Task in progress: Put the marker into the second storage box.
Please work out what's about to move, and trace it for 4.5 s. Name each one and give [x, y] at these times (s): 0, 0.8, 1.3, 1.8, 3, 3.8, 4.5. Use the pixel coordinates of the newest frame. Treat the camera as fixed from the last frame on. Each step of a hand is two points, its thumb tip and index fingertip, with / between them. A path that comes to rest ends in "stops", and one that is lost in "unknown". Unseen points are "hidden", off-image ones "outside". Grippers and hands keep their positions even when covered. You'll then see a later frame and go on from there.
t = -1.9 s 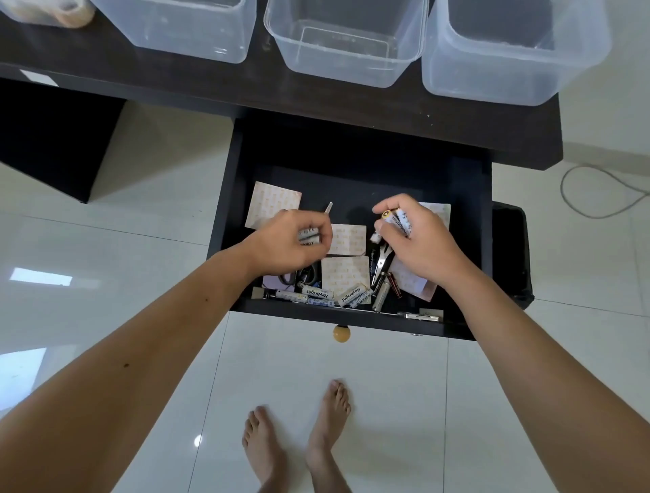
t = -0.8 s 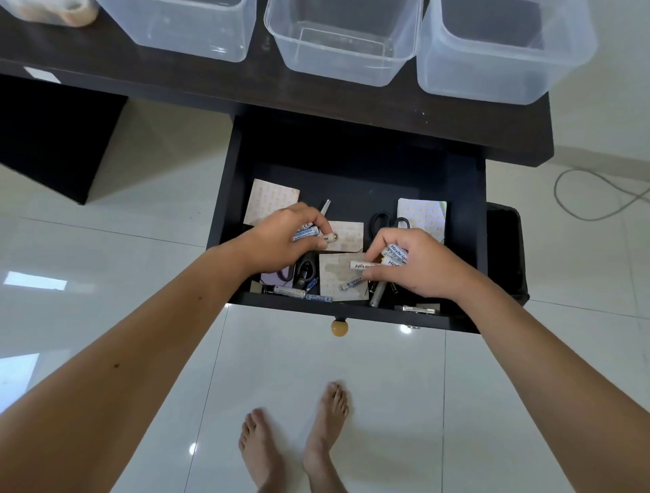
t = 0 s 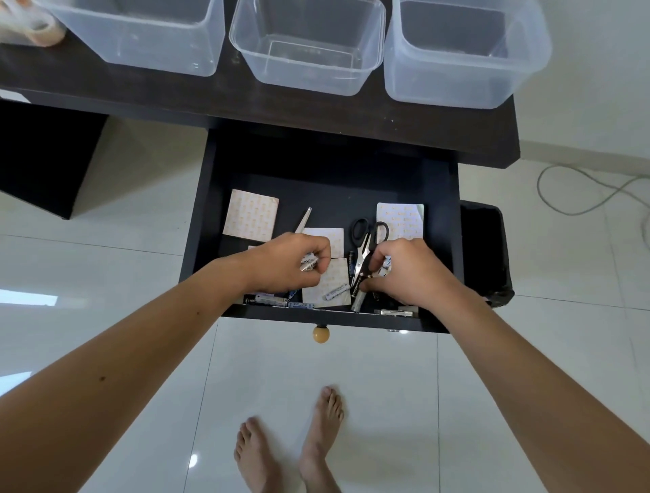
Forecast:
bunch of white markers: [309, 262] [321, 275] [304, 248] [311, 240] [338, 251] [314, 231] [271, 233]
bunch of white markers: [384, 266] [383, 256] [377, 280] [372, 281] [391, 241] [386, 252] [372, 271]
left hand: [316, 277]/[320, 274] [329, 283]/[337, 281] [323, 258]/[323, 255] [338, 252]/[333, 248] [357, 276]/[351, 251] [341, 239]/[334, 236] [302, 237]/[310, 231]
right hand: [358, 288]/[370, 273] [362, 266]/[368, 265] [365, 303]/[354, 293] [367, 302]/[357, 290] [371, 239]/[366, 231] [360, 263]/[376, 259] [359, 287]/[351, 277]

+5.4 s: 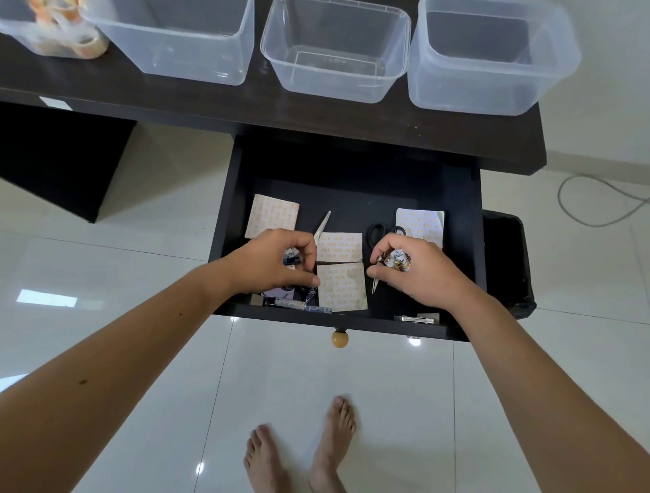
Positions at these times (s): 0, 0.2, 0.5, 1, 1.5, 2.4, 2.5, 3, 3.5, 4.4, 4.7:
bunch of white markers: [294, 258] [293, 265] [295, 272] [281, 241] [288, 266] [285, 280] [285, 280] [283, 256] [255, 235] [259, 233] [269, 250]
bunch of white markers: [395, 260] [395, 263] [393, 264] [343, 284] [336, 293] [357, 273] [359, 272] [352, 271] [320, 282] [352, 259] [360, 250]
left hand: [316, 284]/[306, 272] [313, 294]/[323, 279] [317, 290]/[322, 287] [307, 251]/[300, 244] [303, 278]/[304, 274] [300, 304]/[315, 299] [298, 304]/[310, 301] [303, 268]/[310, 269] [265, 223]/[277, 228] [272, 234]/[281, 237] [296, 254]/[287, 250]
right hand: [368, 269]/[374, 264] [367, 276]/[380, 271] [366, 273]/[371, 272] [325, 307]/[323, 298] [320, 306]/[310, 300] [340, 286]/[324, 275] [341, 288]/[330, 279] [344, 294]/[338, 282] [305, 305]/[295, 295] [334, 274]/[324, 263] [333, 266]/[342, 251]

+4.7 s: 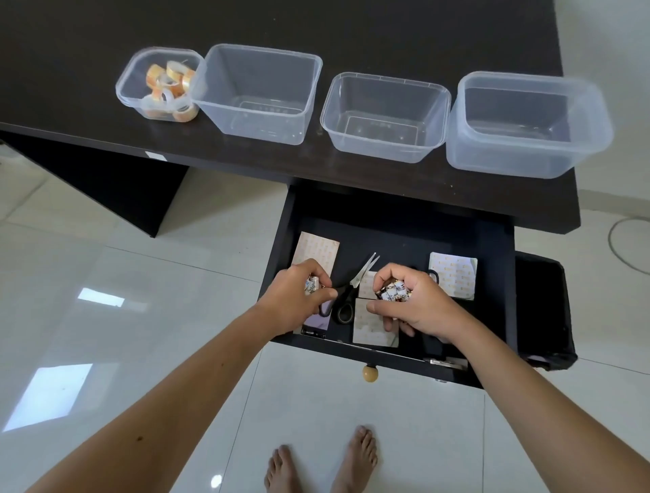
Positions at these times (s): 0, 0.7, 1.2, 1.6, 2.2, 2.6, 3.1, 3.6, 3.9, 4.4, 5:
bunch of white markers: [312, 285] [315, 291] [310, 278] [271, 252] [268, 261] [269, 259] [270, 258] [270, 258] [270, 259] [266, 242] [221, 41]
bunch of white markers: [394, 292] [396, 292] [382, 297] [324, 297] [308, 299] [342, 304] [339, 320] [336, 321] [345, 316] [358, 262] [293, 57]
left hand: [335, 290]/[328, 286] [322, 304]/[314, 278] [326, 279]/[321, 273] [289, 256]/[298, 238] [282, 265]/[291, 250] [282, 264]/[290, 248] [283, 264]/[291, 248] [283, 264]/[291, 248] [283, 265]/[291, 248] [279, 244]/[288, 226] [238, 32]/outside
right hand: [368, 305]/[377, 291] [375, 304]/[381, 292] [362, 314]/[364, 301] [307, 309]/[298, 304] [293, 316]/[287, 310] [332, 320]/[310, 312] [329, 330]/[304, 326] [328, 330]/[332, 329] [325, 335]/[333, 331] [329, 283]/[331, 273] [259, 60]/[264, 55]

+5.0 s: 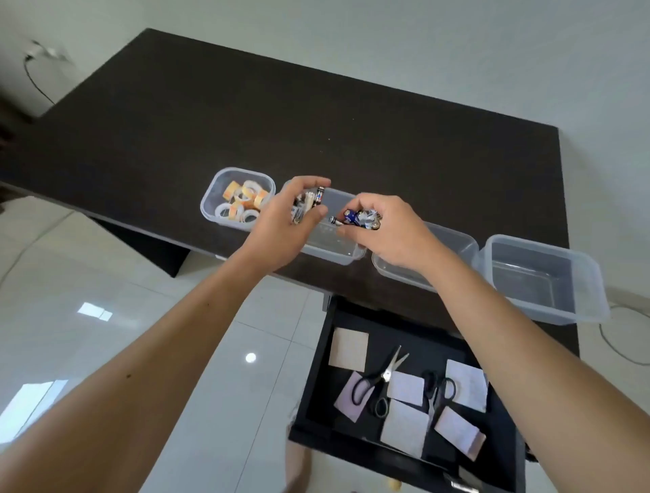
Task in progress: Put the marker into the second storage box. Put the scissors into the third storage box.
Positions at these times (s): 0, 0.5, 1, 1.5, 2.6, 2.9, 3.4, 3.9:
bunch of white markers: [306, 203] [304, 209] [309, 235] stops
bunch of white markers: [360, 219] [338, 212] [332, 233] stops
black-handled scissors: [382, 380] [382, 380] [382, 380] [382, 380] [381, 374] [390, 367] [429, 275] [419, 265]
black-handled scissors: [434, 398] [434, 398] [434, 398] [434, 398] [437, 401] [450, 399] [489, 333] [483, 285]
left hand: [323, 206]/[325, 181] [313, 207]/[310, 195] [315, 207]/[314, 191] [367, 294]/[365, 284] [385, 383]/[393, 362] [391, 378]/[400, 356] [428, 287]/[440, 268] [427, 269]/[439, 254]
right hand: [337, 229]/[341, 224] [331, 217]/[324, 206] [334, 220]/[326, 204] [416, 289]/[414, 278] [433, 394]/[439, 380] [455, 388]/[454, 364] [508, 323]/[510, 300] [510, 275]/[515, 254]

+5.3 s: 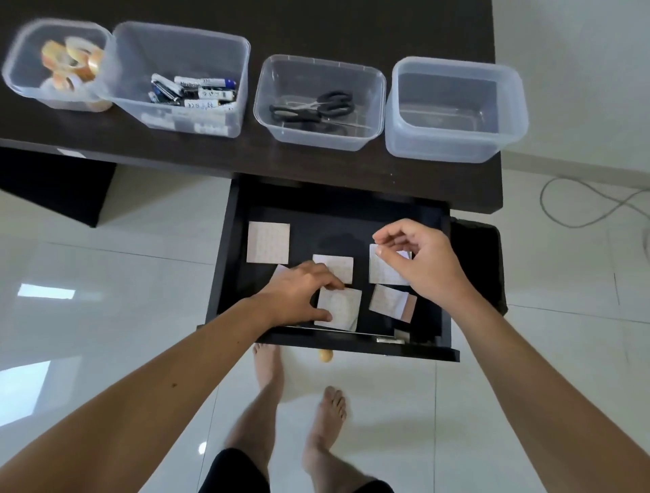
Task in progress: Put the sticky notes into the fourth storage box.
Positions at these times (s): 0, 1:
left hand: [332, 317]/[343, 286] [331, 303]/[341, 283]
right hand: [381, 251]/[377, 241] [376, 287]/[374, 245]

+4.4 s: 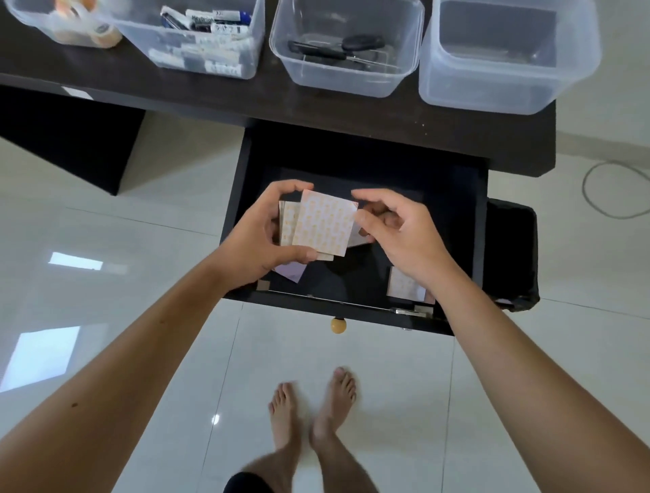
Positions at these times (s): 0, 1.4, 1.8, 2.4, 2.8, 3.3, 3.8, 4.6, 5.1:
cream square sticky note pad: [301, 234] [265, 226] [241, 203] [241, 206] [259, 212] [297, 233] [316, 229] [318, 238] [325, 236]
white patterned square sticky note pad: [307, 232] [273, 217] [248, 193] [248, 194] [266, 202] [303, 225] [324, 222] [322, 232] [327, 231]
peach square sticky note pad: [325, 223] [277, 203] [252, 174] [250, 177] [272, 187] [313, 211] [332, 200] [327, 218] [329, 221]
small pale pink sticky note pad: [360, 235] [311, 202] [286, 177] [282, 178] [298, 190] [336, 221] [343, 208] [334, 221] [338, 225]
purple sticky note pad: [290, 270] [290, 270] [290, 270] [292, 255] [336, 224] [331, 204] [342, 208] [336, 222] [340, 225]
left hand: [313, 259]/[308, 191] [280, 234]/[265, 181] [252, 200]/[227, 161] [247, 202]/[227, 165] [268, 206]/[259, 160] [314, 225]/[304, 179] [331, 239]/[323, 187] [331, 259]/[325, 197] [330, 267]/[324, 196]
right hand: [359, 217]/[353, 197] [305, 204]/[301, 187] [314, 240]/[309, 227] [313, 268]/[299, 234] [351, 253]/[360, 203] [336, 232]/[358, 189] [353, 227]/[364, 176] [348, 246]/[346, 199] [352, 247]/[348, 201]

